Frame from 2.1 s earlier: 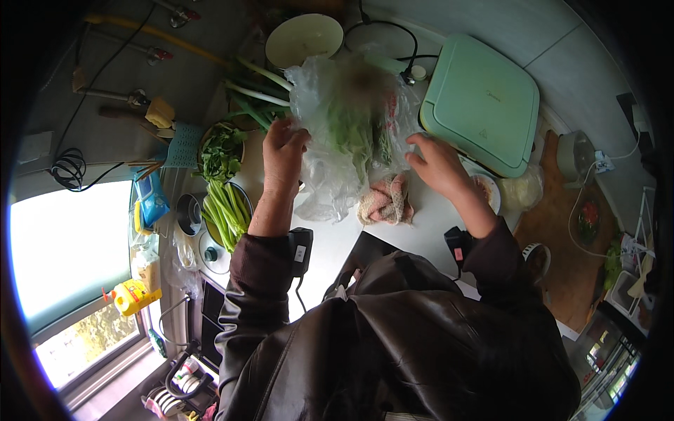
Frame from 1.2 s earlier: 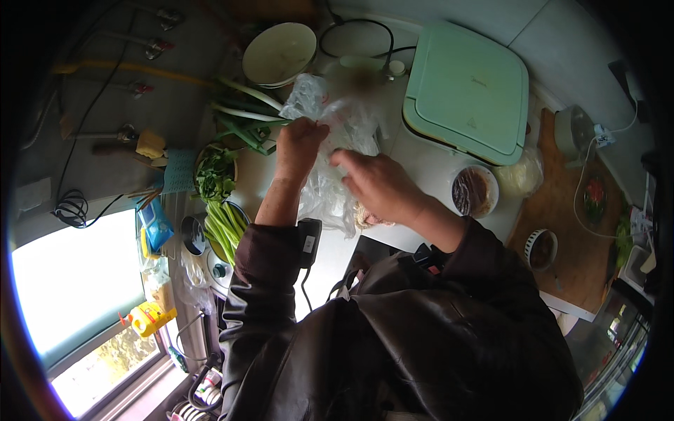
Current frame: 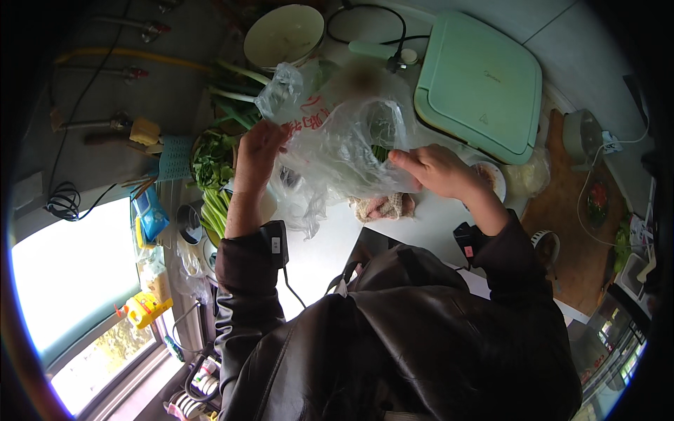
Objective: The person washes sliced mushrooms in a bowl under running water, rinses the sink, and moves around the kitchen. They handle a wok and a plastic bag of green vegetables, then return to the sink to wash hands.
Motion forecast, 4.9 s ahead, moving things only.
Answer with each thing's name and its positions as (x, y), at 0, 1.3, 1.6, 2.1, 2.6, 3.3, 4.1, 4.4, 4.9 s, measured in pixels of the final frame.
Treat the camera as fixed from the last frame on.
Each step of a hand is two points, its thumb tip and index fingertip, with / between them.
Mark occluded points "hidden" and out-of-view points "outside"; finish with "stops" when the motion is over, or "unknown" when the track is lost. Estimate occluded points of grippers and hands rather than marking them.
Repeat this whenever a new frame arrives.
clear plastic bag of vegetables: (335, 142) (336, 152) (341, 148) (359, 130) (363, 125) (357, 141) (347, 141) (348, 143) (377, 126)
bunch of thin green stalks: (380, 151) (376, 139) (376, 139) (376, 114) (371, 116) (393, 114) (424, 128) (389, 122) hidden
left hand: (286, 129)/(287, 134) (292, 133)/(287, 143) (294, 132)/(290, 144) (297, 132)/(298, 139) (310, 134)/(309, 141) (311, 129)/(313, 131) (305, 130)/(307, 137) (303, 131)/(307, 138) (359, 106)/(355, 111)
right hand: (395, 168)/(408, 169) (411, 213)/(390, 208) (411, 203)/(394, 193) (375, 156)/(372, 154) (361, 143)/(370, 139) (392, 128)/(390, 117) (425, 119)/(415, 111) (397, 139)/(400, 126) (378, 172)/(388, 119)

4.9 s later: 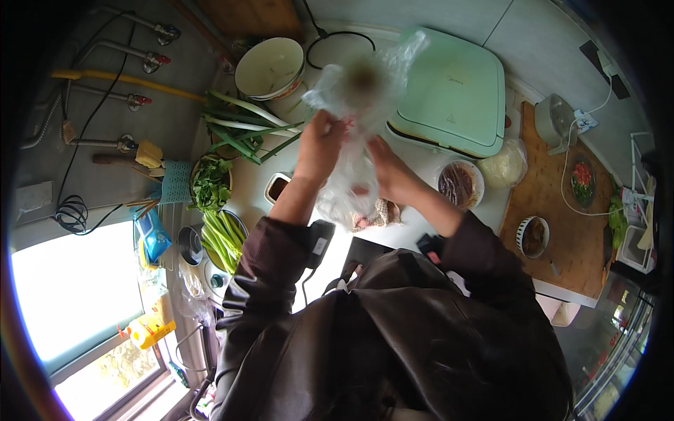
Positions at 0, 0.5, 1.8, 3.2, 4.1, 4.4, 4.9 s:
clear plastic bag of vegetables: (353, 137) (343, 122) (339, 158) stops
pink and white dishcloth: (377, 215) (377, 215) (280, 312) (303, 371) outside outside (253, 384)
left hand: (337, 122)/(334, 127) (321, 126)/(309, 104) (315, 412)/(314, 407) (310, 418)/(310, 414) outside (294, 417)/(290, 412) (236, 384)/(224, 382)
right hand: (360, 180)/(364, 131) (356, 123)/(349, 109) (277, 299)/(271, 295) (302, 360)/(296, 354) (281, 415)/(279, 411) (274, 404)/(273, 398) (262, 378)/(256, 376)

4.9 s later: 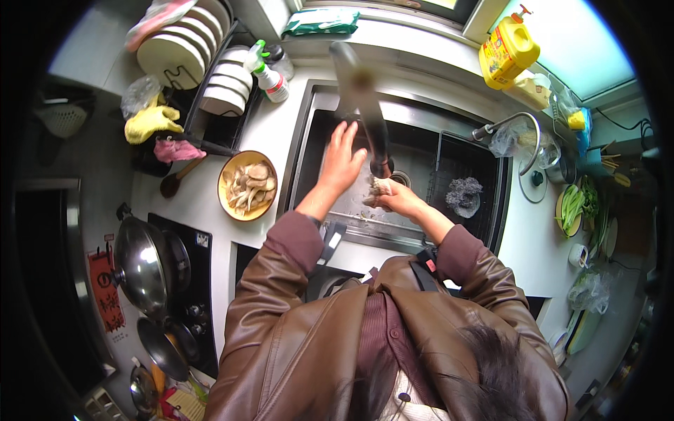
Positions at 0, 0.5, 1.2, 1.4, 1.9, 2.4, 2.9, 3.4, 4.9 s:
pink and white dishcloth: (377, 192) (373, 173) (373, 175) (378, 165) (388, 164) (382, 168) (377, 195) (386, 176) (378, 175)
left hand: (366, 154)/(355, 127) (368, 168)/(371, 160) (373, 154)/(381, 156) (368, 159)/(381, 167) (373, 160)/(389, 163) (362, 158)/(387, 164) (359, 171)/(361, 173) (375, 134)/(386, 143) (391, 185)/(388, 185)
right hand: (378, 201)/(369, 186) (370, 178)/(370, 176) (372, 166)/(370, 155) (376, 167)/(380, 156) (378, 176)/(383, 167) (373, 173)/(373, 165) (383, 171)/(384, 165) (395, 171)/(390, 169) (391, 181)/(382, 165)

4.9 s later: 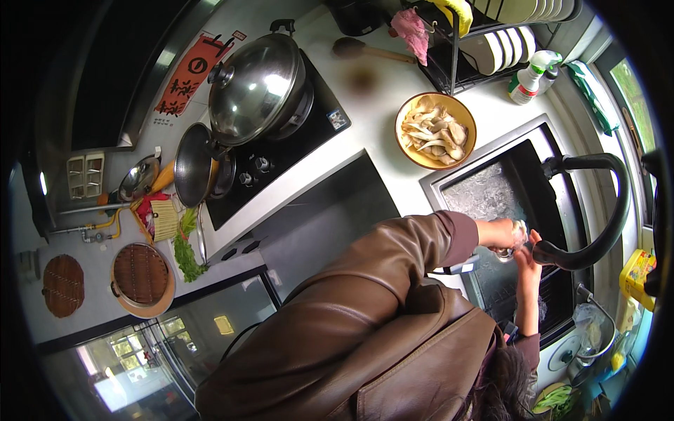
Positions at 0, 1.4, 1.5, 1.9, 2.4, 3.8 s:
pink and white dishcloth: (515, 236) (514, 248) (516, 249) (507, 255) (504, 251) (435, 245)
left hand: (514, 252)/(511, 249) (508, 275)/(506, 269) (507, 271)/(506, 264) (503, 255)/(502, 252) (506, 243)/(505, 239) (457, 230)/(456, 239)
right hand: (519, 252)/(526, 235) (517, 266)/(523, 260) (516, 265)/(521, 260) (496, 260)/(498, 257) (499, 249)/(503, 253) (424, 250)/(438, 229)

